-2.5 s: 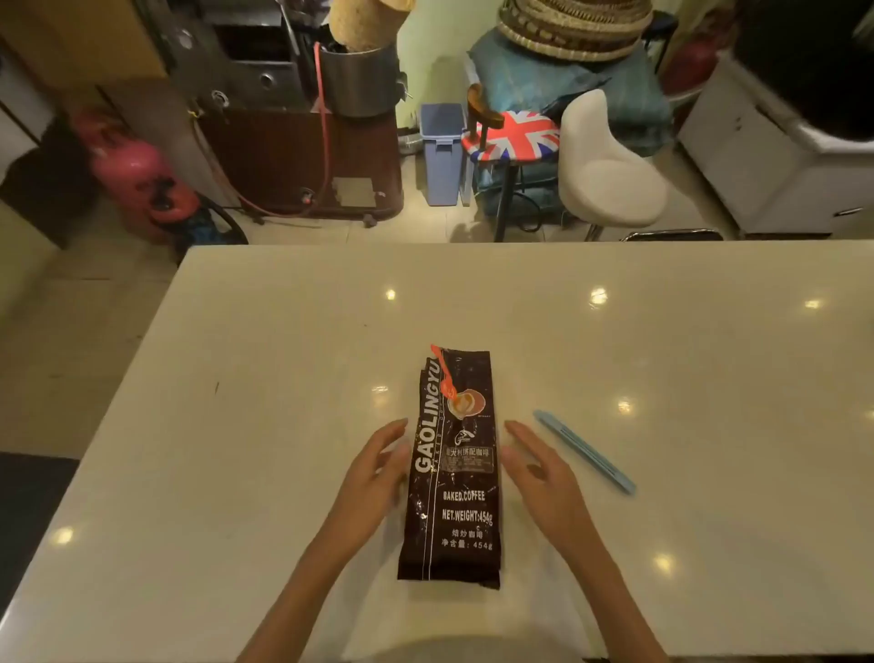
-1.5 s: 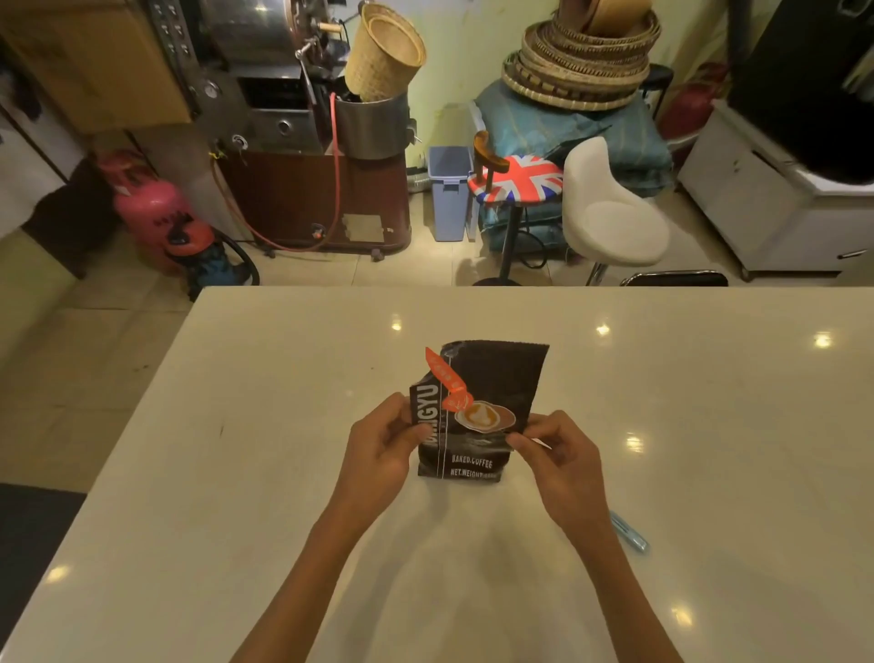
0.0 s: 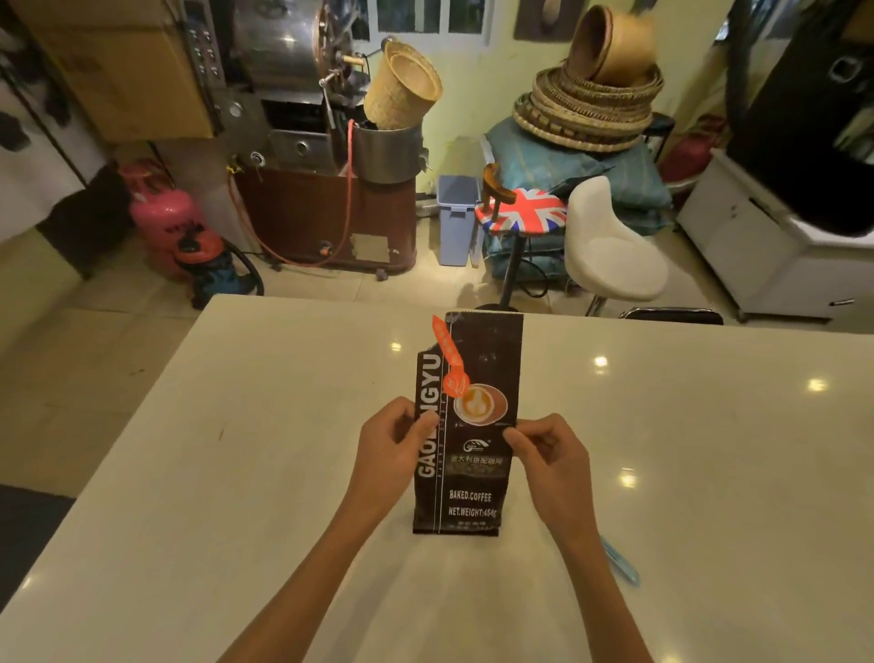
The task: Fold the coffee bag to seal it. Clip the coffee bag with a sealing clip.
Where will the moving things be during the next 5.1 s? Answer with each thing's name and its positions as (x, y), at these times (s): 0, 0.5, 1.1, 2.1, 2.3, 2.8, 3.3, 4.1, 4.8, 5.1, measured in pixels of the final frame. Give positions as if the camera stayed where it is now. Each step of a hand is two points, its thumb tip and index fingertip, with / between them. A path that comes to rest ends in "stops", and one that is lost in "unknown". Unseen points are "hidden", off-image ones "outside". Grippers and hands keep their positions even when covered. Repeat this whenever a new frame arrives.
dark brown coffee bag: (466, 437) (465, 454) (470, 471) (463, 497) (470, 497) (466, 506) (460, 500) (469, 501) (471, 497) (473, 491)
light blue sealing clip: (609, 554) (609, 554) (609, 554) (577, 514) (559, 480) (496, 485) (602, 464) (478, 440) (480, 435) (478, 432)
left hand: (432, 413)/(422, 431) (442, 426)/(454, 397) (435, 413)/(440, 417) (426, 450)/(446, 459) (452, 446)/(467, 458) (452, 441)/(463, 469) (454, 455)/(449, 415) (463, 458)/(429, 405) (456, 433)/(450, 410) (447, 424)/(451, 421)
right hand: (511, 432)/(518, 435) (503, 432)/(506, 409) (501, 421)/(499, 408) (582, 534)/(581, 514) (567, 487)/(555, 473) (492, 494)/(484, 455) (612, 486)/(610, 479) (493, 441)/(508, 419) stops

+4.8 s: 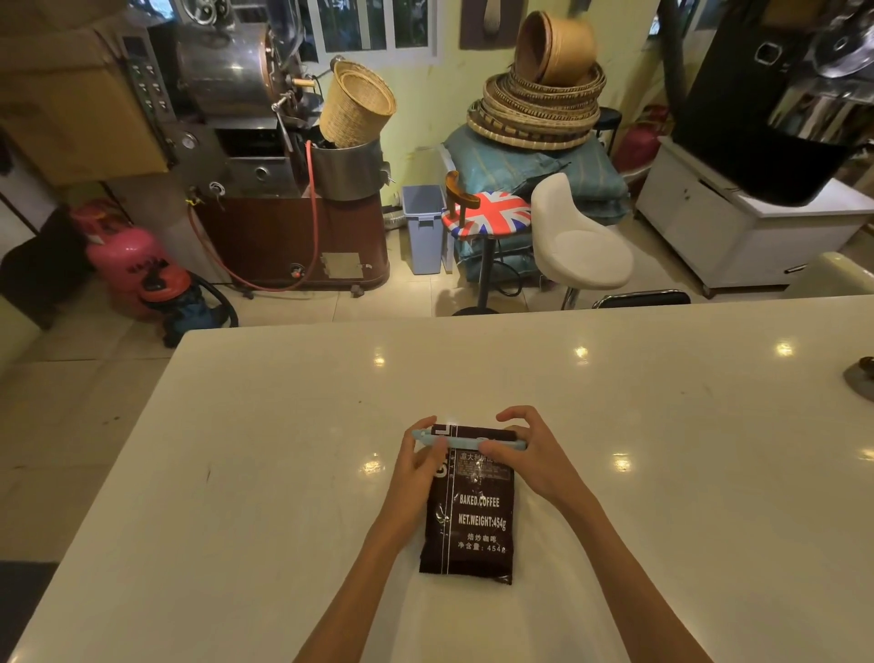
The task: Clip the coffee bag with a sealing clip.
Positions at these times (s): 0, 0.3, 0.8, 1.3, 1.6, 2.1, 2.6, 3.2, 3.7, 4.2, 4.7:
dark brown coffee bag: (470, 503) (471, 497) (475, 499) (475, 497) (475, 498) (474, 499) (477, 496) (473, 498) (473, 484) (468, 484) (463, 486)
light blue sealing clip: (470, 442) (467, 438) (467, 440) (466, 440) (467, 440) (466, 440) (472, 438) (464, 438) (473, 424) (465, 426) (455, 428)
left hand: (448, 442)/(439, 420) (437, 434)/(441, 430) (433, 436)/(438, 431) (433, 436)/(441, 431) (433, 436)/(441, 431) (428, 432)/(440, 432) (433, 429)/(444, 426) (429, 433)/(443, 428) (457, 443)/(444, 425) (439, 450)/(445, 452) (422, 466)/(437, 469)
right hand: (480, 444)/(497, 420) (480, 441)/(499, 421) (471, 441)/(483, 438) (470, 441)/(482, 439) (470, 443)/(482, 440) (470, 444)/(483, 440) (475, 440)/(488, 438) (468, 439)/(482, 438) (489, 422)/(495, 421) (490, 430)/(478, 446) (502, 451)/(474, 469)

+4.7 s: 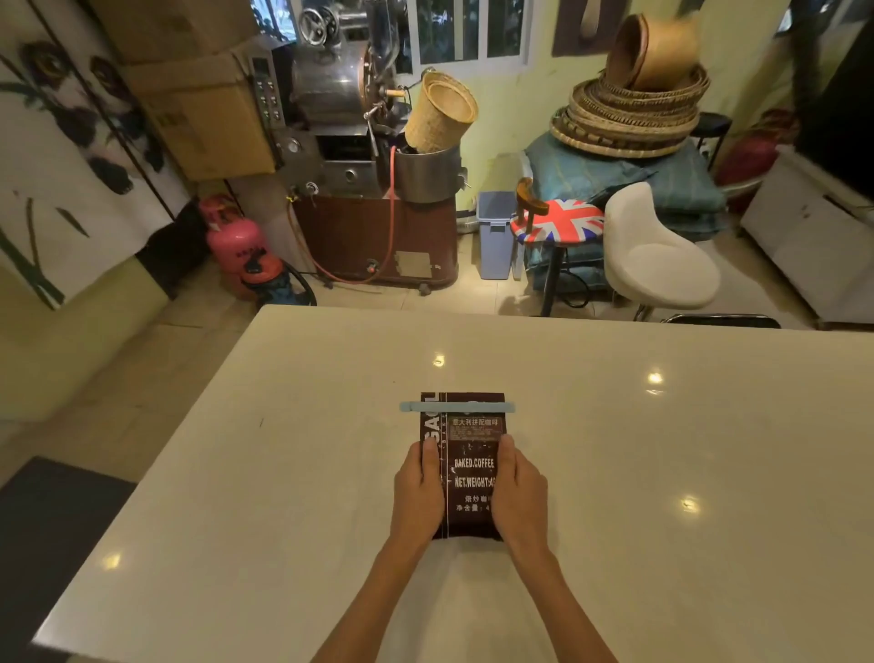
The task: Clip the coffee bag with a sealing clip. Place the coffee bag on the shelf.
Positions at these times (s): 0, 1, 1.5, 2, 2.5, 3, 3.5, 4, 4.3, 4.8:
dark brown coffee bag: (466, 466) (503, 493) hidden hidden hidden hidden hidden hidden hidden hidden
light blue sealing clip: (457, 406) (522, 433) hidden hidden hidden hidden hidden hidden hidden hidden
left hand: (430, 440)/(446, 447) (492, 480)/(499, 461) unknown
right hand: (507, 439)/(481, 453) (525, 495)/(527, 486) unknown

